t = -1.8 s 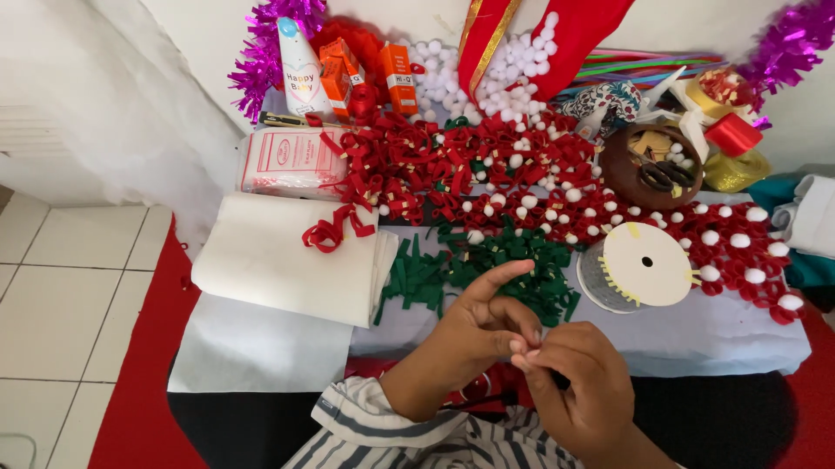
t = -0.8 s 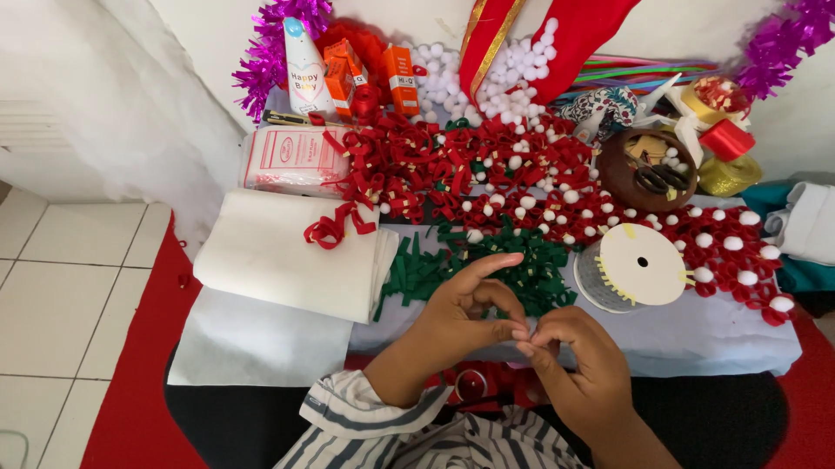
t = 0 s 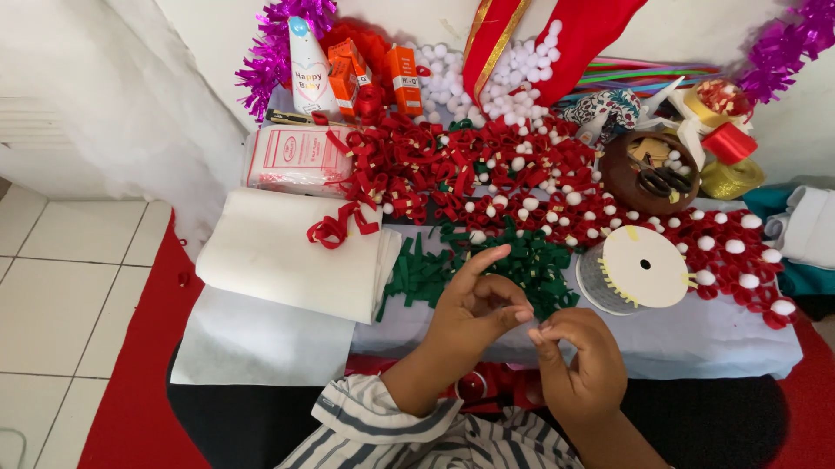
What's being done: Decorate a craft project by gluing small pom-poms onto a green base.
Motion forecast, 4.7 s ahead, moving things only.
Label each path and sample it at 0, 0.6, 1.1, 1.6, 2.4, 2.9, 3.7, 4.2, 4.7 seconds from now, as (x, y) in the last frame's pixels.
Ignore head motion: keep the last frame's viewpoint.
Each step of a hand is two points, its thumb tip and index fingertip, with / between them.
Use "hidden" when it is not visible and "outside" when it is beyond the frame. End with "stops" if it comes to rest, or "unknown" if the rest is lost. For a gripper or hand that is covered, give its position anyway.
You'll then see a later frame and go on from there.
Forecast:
left hand: (524, 312)/(507, 247) (526, 327)/(547, 266) (524, 335)/(564, 282) (523, 345)/(572, 295) (525, 310)/(533, 253) (528, 313)/(532, 256) (535, 330)/(552, 272) (533, 323)/(542, 263) (533, 318)/(536, 259)
right hand: (538, 333)/(543, 337) (538, 338)/(537, 309) (518, 342)/(526, 332) (524, 355)/(532, 353) (534, 316)/(535, 316) (541, 314)/(542, 317) (564, 317)/(553, 320) (544, 321)/(545, 327) (542, 317)/(546, 327)

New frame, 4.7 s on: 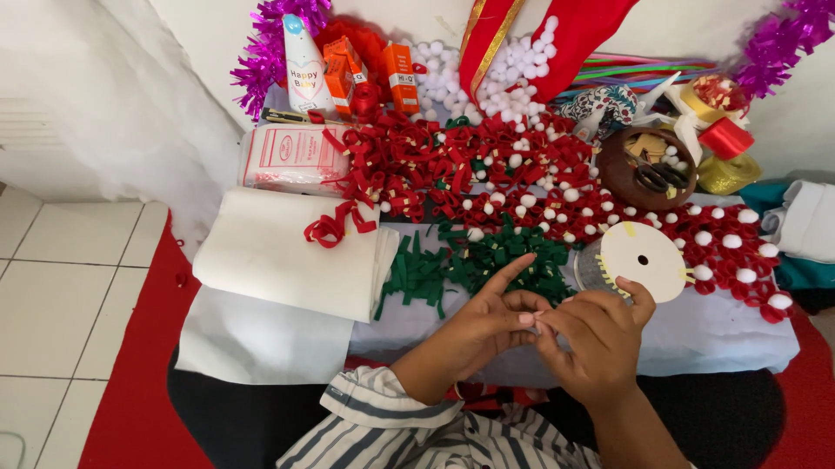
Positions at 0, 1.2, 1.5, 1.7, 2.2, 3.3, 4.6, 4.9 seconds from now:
left hand: (531, 315)/(534, 256) (532, 314)/(543, 271) (485, 350)/(546, 269) (508, 355)/(555, 278) (510, 370)/(560, 280) (525, 383)/(556, 279) (497, 308)/(562, 298) (518, 312)/(560, 302)
right hand: (541, 314)/(544, 323) (576, 323)/(566, 326) (519, 382)/(520, 344) (496, 397)/(498, 355) (511, 391)/(494, 370) (528, 380)/(505, 371) (562, 297)/(556, 286) (572, 289)/(554, 295)

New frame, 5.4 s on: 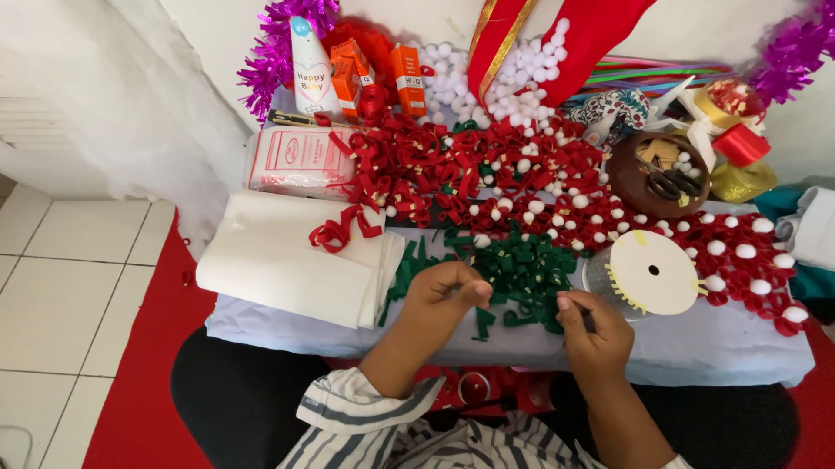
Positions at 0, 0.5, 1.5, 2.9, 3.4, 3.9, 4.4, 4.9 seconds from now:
left hand: (487, 283)/(482, 305) (495, 281)/(494, 282) (459, 186)/(455, 151) (486, 256)/(490, 254) (472, 250)/(485, 248) (471, 248)/(482, 252) (476, 256)/(484, 245) (361, 234)/(328, 201)
right hand: (565, 301)/(562, 295) (548, 305)/(543, 301) (554, 311)/(548, 309) (549, 313)/(543, 309) (546, 313)/(541, 309) (545, 312)/(539, 309) (546, 312)/(541, 306) (569, 312)/(561, 314)

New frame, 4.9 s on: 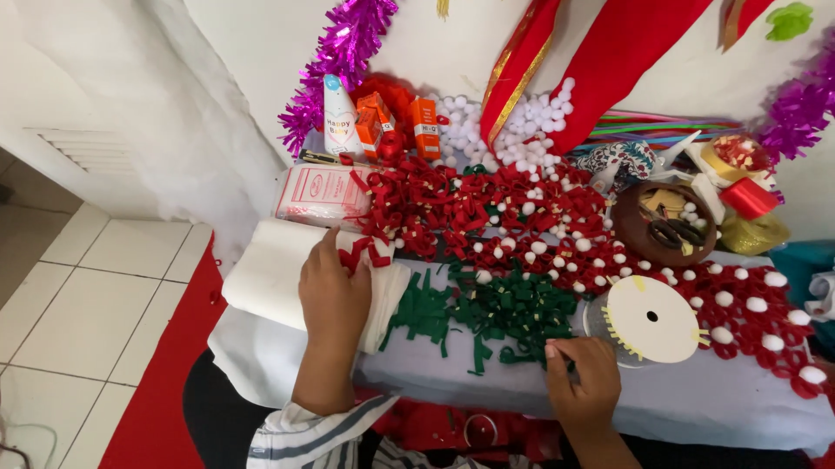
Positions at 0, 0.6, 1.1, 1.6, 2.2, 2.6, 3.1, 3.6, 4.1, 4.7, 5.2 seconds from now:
small red looped ribbon bow: (347, 261) (396, 277) (400, 283) stops
left hand: (363, 260)/(335, 229) (437, 303)/(447, 263) (434, 289)/(446, 257) (436, 291)/(439, 255) (467, 305)/(473, 281) (515, 344)/(524, 323) (520, 356)/(535, 331) (519, 345)/(522, 315) (516, 343)/(520, 314) (520, 344)/(522, 312) (521, 343)/(530, 317)
right hand: (554, 347)/(548, 349) (552, 351)/(546, 351) (544, 350)/(539, 350) (529, 348)/(526, 348) (525, 348)/(521, 349) (534, 347)/(536, 328) (538, 346)/(548, 356) (530, 351)/(530, 349) (526, 353)/(528, 348) (533, 351)/(534, 353) (528, 359)/(527, 357)

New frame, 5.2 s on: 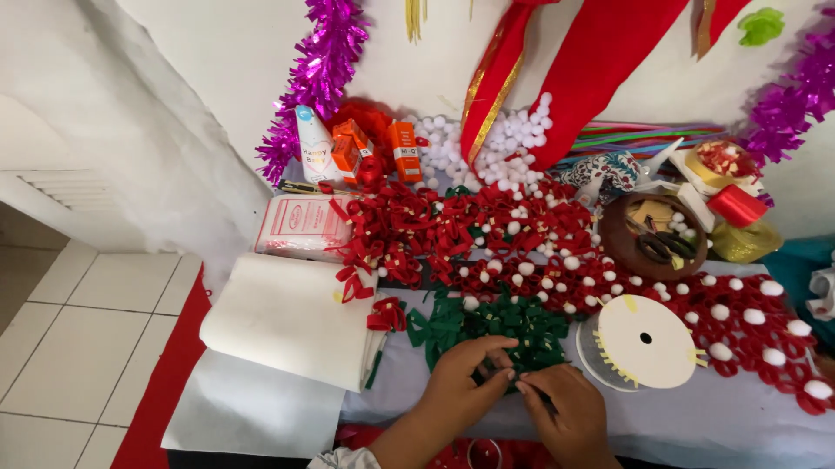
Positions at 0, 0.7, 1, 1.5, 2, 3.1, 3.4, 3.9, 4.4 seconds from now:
left hand: (511, 371)/(518, 342) (505, 364)/(506, 332) (505, 362)/(504, 330) (501, 356)/(502, 329) (507, 367)/(508, 337) (500, 359)/(503, 331) stops
right hand: (520, 385)/(519, 382) (521, 380)/(517, 363) (526, 379)/(516, 360) (528, 383)/(507, 376) (516, 384)/(520, 368) (633, 379)/(624, 385) (642, 384)/(642, 402) (633, 379)/(632, 392) (652, 387)/(649, 393)

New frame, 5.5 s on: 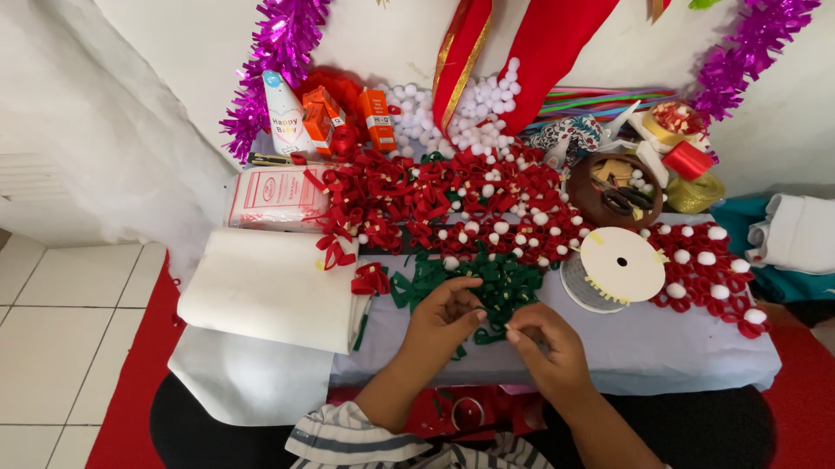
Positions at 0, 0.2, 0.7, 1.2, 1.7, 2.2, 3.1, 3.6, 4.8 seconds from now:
left hand: (482, 312)/(481, 283) (480, 313)/(474, 283) (479, 310)/(471, 276) (481, 311)/(474, 278) (483, 317)/(478, 281) (480, 318)/(478, 286) (482, 317)/(482, 289) (484, 316)/(482, 288) (433, 284)/(432, 255)
right hand: (514, 330)/(508, 332) (498, 313)/(497, 319) (495, 316)/(495, 323) (492, 315)/(493, 322) (492, 309)/(494, 315) (492, 310)/(504, 298) (494, 313)/(488, 302) (495, 316)/(493, 309) (507, 322)/(497, 324)

